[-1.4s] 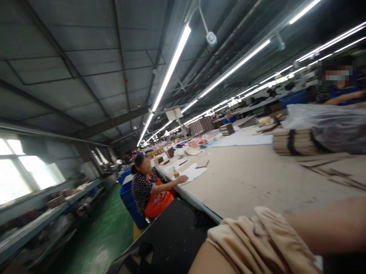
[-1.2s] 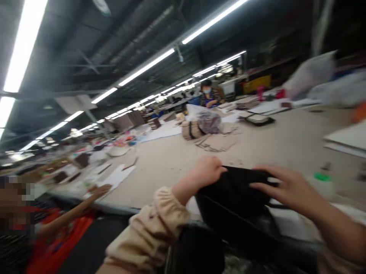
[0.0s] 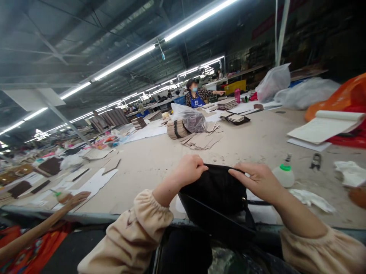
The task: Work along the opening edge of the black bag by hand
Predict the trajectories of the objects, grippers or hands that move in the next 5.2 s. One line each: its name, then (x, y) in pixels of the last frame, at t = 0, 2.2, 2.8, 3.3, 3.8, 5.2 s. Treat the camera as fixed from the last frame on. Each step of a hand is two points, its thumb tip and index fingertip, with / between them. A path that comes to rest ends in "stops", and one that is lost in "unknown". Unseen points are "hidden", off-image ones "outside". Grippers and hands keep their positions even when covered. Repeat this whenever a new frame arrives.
black handbag: (216, 202) (210, 206) (223, 209) (221, 209) (219, 209) (220, 215)
left hand: (207, 168)/(203, 172) (200, 174)/(195, 175) (207, 167)/(201, 171) (204, 166)/(200, 171) (205, 171)/(200, 173) (198, 166)/(194, 170)
right hand: (231, 171)/(237, 179) (215, 175)/(219, 174) (228, 171)/(231, 174) (223, 172)/(224, 168) (214, 167)/(218, 173) (214, 168)/(218, 174)

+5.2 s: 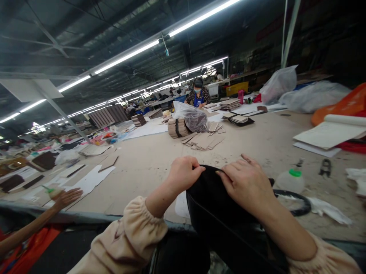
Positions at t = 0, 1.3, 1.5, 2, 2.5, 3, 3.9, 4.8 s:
black handbag: (229, 225) (227, 224) (226, 221) (231, 231) (227, 232) (221, 229) (231, 222) (221, 226)
left hand: (203, 168)/(199, 172) (203, 168)/(200, 173) (203, 168)/(199, 173) (203, 167)/(199, 170) (202, 176)/(201, 167) (188, 182)/(198, 171) (196, 176)/(208, 162) (198, 172)/(202, 169)
right hand: (222, 171)/(225, 177) (213, 171)/(217, 178) (221, 177)/(226, 164) (244, 185)/(247, 186) (210, 168)/(215, 172) (218, 171)/(221, 173) (262, 206)/(269, 214) (237, 187)/(224, 162)

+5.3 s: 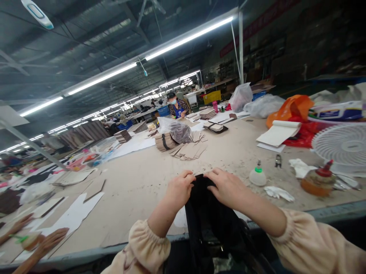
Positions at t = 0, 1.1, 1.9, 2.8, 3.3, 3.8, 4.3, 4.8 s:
left hand: (190, 184)/(196, 181) (199, 181)/(198, 183) (200, 179)/(198, 182) (199, 179)/(197, 182) (194, 186)/(194, 175) (193, 183)/(195, 182) (193, 180)/(194, 180) (193, 179)/(193, 180)
right hand: (212, 187)/(205, 178) (208, 180)/(209, 182) (207, 176)/(213, 181) (204, 176)/(205, 179) (204, 176)/(206, 178) (203, 176)/(206, 178) (203, 176)/(206, 178) (202, 177)/(201, 177)

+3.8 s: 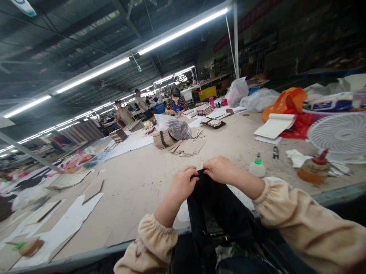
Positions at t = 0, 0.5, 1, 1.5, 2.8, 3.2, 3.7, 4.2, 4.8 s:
black handbag: (220, 222) (221, 217) (224, 219) (225, 219) (226, 217) (227, 221) (218, 205) (211, 202) (212, 205)
left hand: (196, 178)/(198, 176) (196, 175)/(197, 175) (196, 174)/(196, 175) (196, 174)/(196, 175) (193, 173)/(195, 175) (194, 173)/(195, 174) (194, 173)/(193, 172) (188, 182)/(190, 173) (186, 179)/(189, 176)
right hand: (205, 171)/(208, 172) (206, 170)/(208, 173) (205, 171)/(204, 172) (204, 170)/(205, 172) (199, 170)/(202, 171) (200, 173)/(201, 171) (205, 170)/(211, 175) (204, 171)/(202, 169) (193, 176)/(191, 175)

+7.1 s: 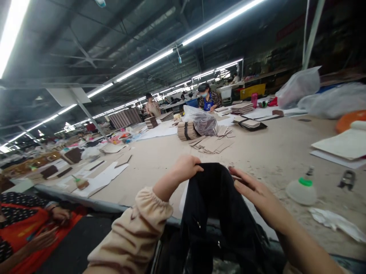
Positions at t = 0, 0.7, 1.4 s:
black handbag: (217, 221) (224, 229) (224, 228)
left hand: (202, 167)/(200, 169) (217, 168)/(209, 166) (213, 163)/(207, 168)
right hand: (234, 179)/(229, 166) (245, 189)/(237, 169) (245, 187)/(236, 171)

